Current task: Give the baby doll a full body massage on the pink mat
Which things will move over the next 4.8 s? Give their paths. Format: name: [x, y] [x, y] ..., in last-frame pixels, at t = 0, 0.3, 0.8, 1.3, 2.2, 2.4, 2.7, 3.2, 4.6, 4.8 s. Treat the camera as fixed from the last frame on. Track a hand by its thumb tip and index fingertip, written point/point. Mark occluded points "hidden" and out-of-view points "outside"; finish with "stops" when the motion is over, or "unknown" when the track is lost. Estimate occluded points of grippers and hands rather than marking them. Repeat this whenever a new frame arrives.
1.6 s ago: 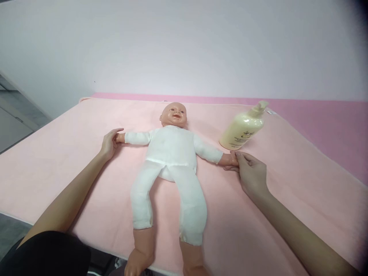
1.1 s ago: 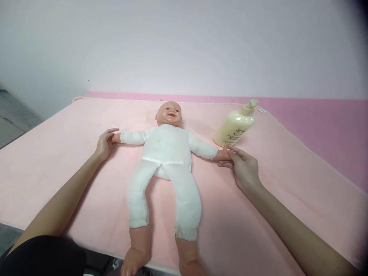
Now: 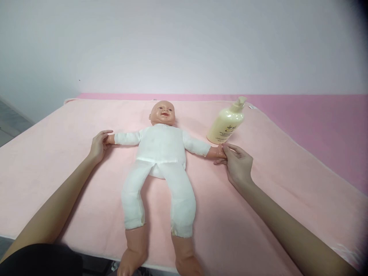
left hand: [109, 135]/[112, 132] [109, 135]/[112, 132] [109, 135]/[112, 132] [108, 137]/[113, 132] [99, 132]/[104, 129] [99, 132]/[103, 131] [103, 132]/[105, 132] [103, 132]/[108, 132] [106, 132]/[110, 132] [106, 136]/[108, 135]
right hand: [222, 144]/[222, 146] [227, 143]/[223, 144] [222, 144]/[224, 142] [224, 146]/[224, 141] [220, 147]/[212, 148] [221, 149]/[209, 148] [223, 149]/[211, 148] [222, 147]/[214, 151] [221, 149]/[213, 151] [220, 149]/[217, 152]

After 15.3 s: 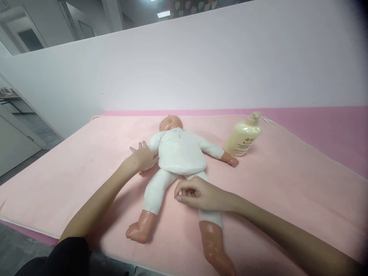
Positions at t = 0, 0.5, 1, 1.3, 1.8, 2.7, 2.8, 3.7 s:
left hand: [160, 157]/[156, 160] [167, 188]/[176, 159] [180, 181]/[179, 160] [175, 153]/[176, 147] [171, 162]/[174, 164] unknown
right hand: [178, 202]/[178, 206] [194, 165]/[193, 171] [197, 172]/[185, 157] [195, 168]/[183, 163] [187, 156]/[185, 158] [185, 157]/[181, 158] [184, 157]/[181, 157] [183, 146]/[180, 148]

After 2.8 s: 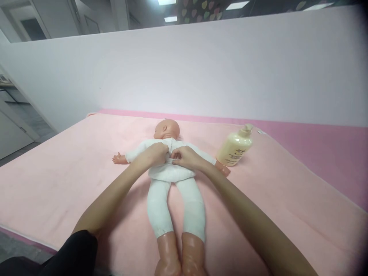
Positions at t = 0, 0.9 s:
left hand: [167, 158]/[168, 160] [162, 145]/[163, 147]
right hand: [174, 162]/[171, 161] [176, 150]/[173, 152]

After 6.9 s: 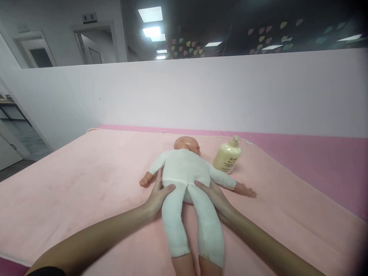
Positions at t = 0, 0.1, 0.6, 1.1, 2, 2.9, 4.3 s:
left hand: [174, 184]/[164, 167] [174, 183]/[161, 167] [173, 182]/[163, 165] [173, 181]/[164, 166] [188, 212]/[189, 217] [181, 142]/[176, 138] [175, 137]/[178, 133]
right hand: [198, 178]/[196, 171] [196, 176]/[194, 169] [196, 175]/[194, 171] [198, 173]/[197, 169] [202, 172]/[206, 166] [186, 135]/[183, 136] [182, 136]/[181, 133]

